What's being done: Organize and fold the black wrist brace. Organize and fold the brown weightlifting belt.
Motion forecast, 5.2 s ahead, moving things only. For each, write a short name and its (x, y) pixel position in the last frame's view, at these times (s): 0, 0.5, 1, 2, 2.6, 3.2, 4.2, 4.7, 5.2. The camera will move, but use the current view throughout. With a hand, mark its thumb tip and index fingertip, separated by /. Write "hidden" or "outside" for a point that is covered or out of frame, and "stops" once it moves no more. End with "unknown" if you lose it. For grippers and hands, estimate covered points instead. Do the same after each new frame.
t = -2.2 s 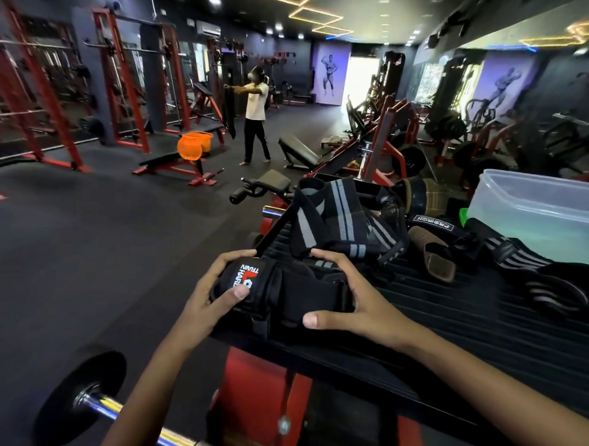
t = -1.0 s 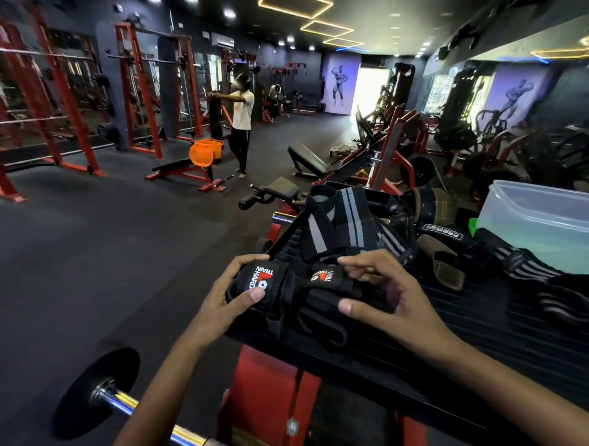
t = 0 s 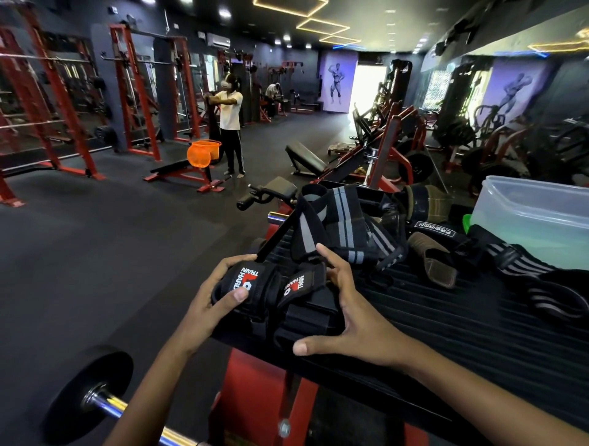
black TRAIN HARD wrist brace: (309, 305) (307, 316) (308, 312) (295, 297) stops
brown PROIRON lifting grip with black strap: (435, 253) (435, 253) (435, 253) (469, 268) (445, 256) (470, 255) (468, 276) stops
left hand: (253, 286)/(256, 260) (252, 287)/(255, 259) (238, 284)/(246, 253) (501, 253)/(491, 223) (419, 251)/(433, 241) (458, 218)/(454, 226) (454, 260)/(455, 267) (432, 260)/(446, 257) (431, 263)/(437, 255)
right hand: (298, 345)/(313, 250) (312, 314)/(308, 293) (309, 339)/(308, 280) (480, 285)/(485, 285) (471, 271)/(474, 253) (497, 240)/(506, 248) (478, 262)/(474, 245) (487, 247)/(481, 251) (481, 264)/(491, 252)

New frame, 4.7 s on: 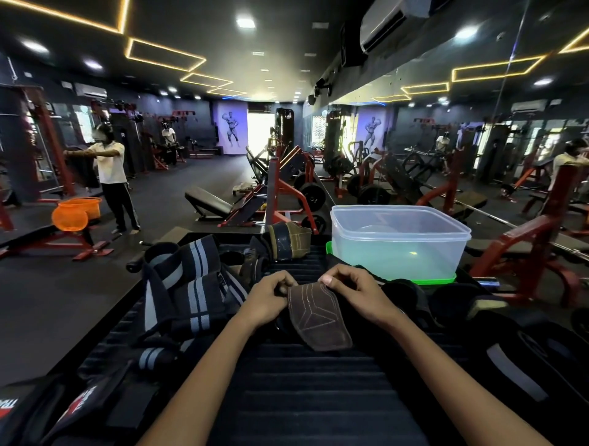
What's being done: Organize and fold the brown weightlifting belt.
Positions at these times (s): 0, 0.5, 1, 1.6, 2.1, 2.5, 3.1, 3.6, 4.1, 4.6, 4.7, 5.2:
brown PROIRON lifting grip with black strap: (318, 315) (318, 310) (318, 309) (316, 311) (319, 328) (310, 307) (313, 299) (312, 307) (302, 294) (276, 287) (277, 288) (286, 298)
left hand: (288, 301)/(298, 295) (288, 304)/(291, 295) (283, 288)/(294, 290) (289, 294)/(291, 288) (300, 302)/(308, 298) (281, 290)/(301, 281) (288, 286)/(305, 279) (298, 283)/(303, 281) (296, 276)/(283, 262) (271, 265)/(258, 255) (271, 265)/(260, 255) (284, 270)/(280, 256)
right hand: (323, 279)/(321, 284) (327, 294)/(332, 281) (329, 284)/(330, 271) (331, 282)/(327, 296) (312, 300)/(306, 299) (362, 248)/(361, 250) (339, 272)/(352, 275) (314, 282)/(315, 280) (332, 288)/(319, 263) (318, 330)/(309, 330) (314, 335)/(309, 336) (345, 257)/(333, 240)

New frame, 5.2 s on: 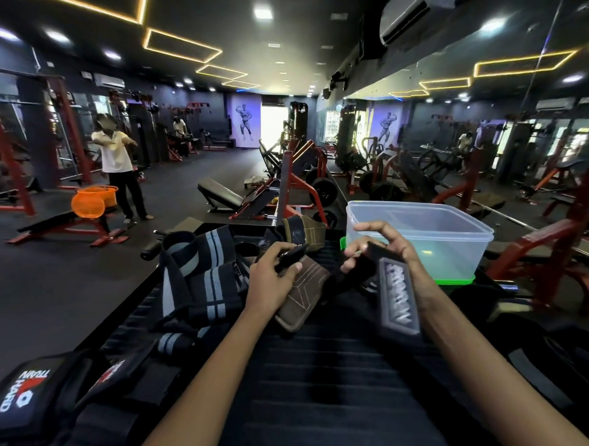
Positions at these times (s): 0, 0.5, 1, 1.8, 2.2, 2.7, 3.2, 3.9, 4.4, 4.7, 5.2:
brown PROIRON lifting grip with black strap: (304, 291) (321, 304) (315, 302) (321, 301) (326, 301) (329, 305) (328, 308) (322, 309) (297, 282) (288, 275) (307, 272)
left hand: (300, 264)/(296, 249) (318, 288)/(327, 264) (301, 281)/(313, 264) (310, 280)/(319, 256) (312, 286)/(318, 241) (316, 287)/(326, 266) (316, 283)/(336, 255) (309, 285)/(331, 263) (271, 269)/(292, 246) (265, 265)/(279, 240) (287, 274)/(299, 249)
right hand: (367, 252)/(352, 234) (348, 254)/(349, 259) (335, 280)/(345, 298) (339, 270)/(349, 277) (343, 271)/(348, 268) (351, 280)/(355, 282) (345, 269)/(343, 262) (404, 221)/(405, 218) (360, 257)/(358, 263) (352, 268)/(345, 274) (330, 289)/(338, 258)

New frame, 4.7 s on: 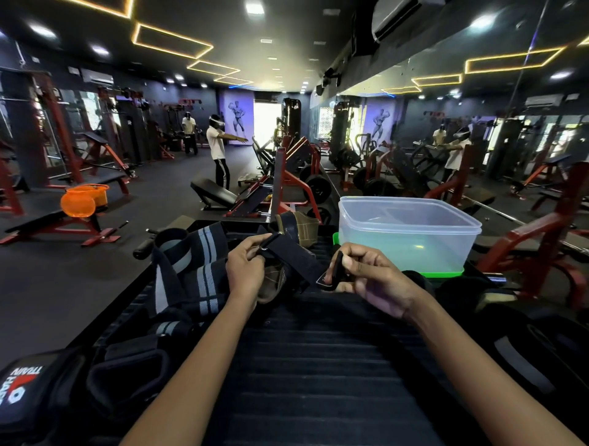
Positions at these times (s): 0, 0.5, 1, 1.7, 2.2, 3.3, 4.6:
black TRAIN HARD wrist brace: (131, 373) (131, 373) (131, 373) (131, 373) (131, 373) (123, 385) (120, 381)
brown PROIRON lifting grip with black strap: (281, 269) (299, 267) (315, 278) (321, 286) (320, 281) (216, 404) (205, 378)
brown PROIRON lifting grip with black strap: (263, 246) (263, 246) (263, 246) (263, 246) (263, 246) (263, 246) (244, 253)
left hand: (258, 261)/(271, 236) (280, 270)/(292, 244) (306, 248)/(331, 262) (321, 261)/(325, 256) (315, 255)/(319, 248) (164, 413)/(158, 338) (227, 261)/(228, 248)
right hand: (343, 261)/(337, 268) (322, 283)/(330, 253) (328, 257)/(335, 249) (329, 269)/(331, 245) (334, 264)/(331, 248) (242, 399)/(260, 354) (251, 254)/(245, 253)

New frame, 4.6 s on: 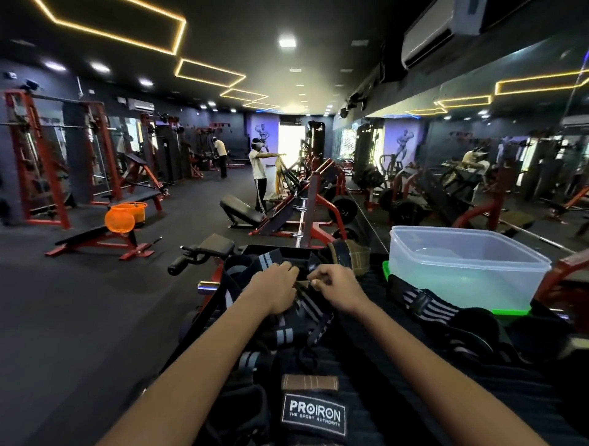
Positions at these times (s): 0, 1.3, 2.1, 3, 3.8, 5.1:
brown PROIRON lifting grip with black strap: (308, 280) (331, 266) (419, 270) (401, 306) (389, 321) (384, 338)
left hand: (295, 289)/(292, 276) (302, 315)/(292, 283) (381, 271)/(367, 265) (383, 287)/(386, 289) (381, 287)/(384, 287) (337, 265)/(286, 245)
right hand: (316, 282)/(309, 281) (327, 264)/(338, 257) (422, 255)/(411, 255) (416, 300)/(405, 265) (429, 301)/(401, 297) (414, 331)/(416, 316)

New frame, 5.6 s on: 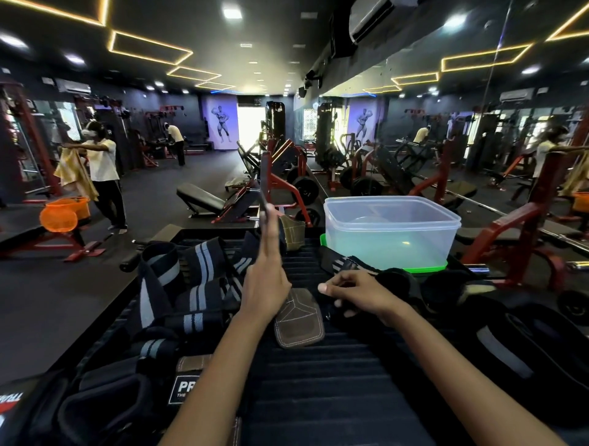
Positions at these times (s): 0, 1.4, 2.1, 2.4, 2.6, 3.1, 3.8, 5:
brown PROIRON lifting grip with black strap: (299, 315) (292, 318) (292, 320) (291, 320) (292, 321) (301, 312) (304, 304) (297, 283)
left hand: (280, 266)/(265, 207) (306, 266)/(298, 280) (302, 290)/(288, 300) (303, 291)/(289, 299) (304, 289)/(290, 297) (315, 282)/(303, 279) (294, 293)/(292, 275) (273, 282)/(285, 275)
right hand: (317, 285)/(324, 290) (313, 296)/(322, 306) (324, 293)/(316, 285) (322, 291)/(310, 286) (319, 293)/(318, 283) (328, 276)/(318, 265) (347, 251)/(350, 247) (301, 275)/(308, 269)

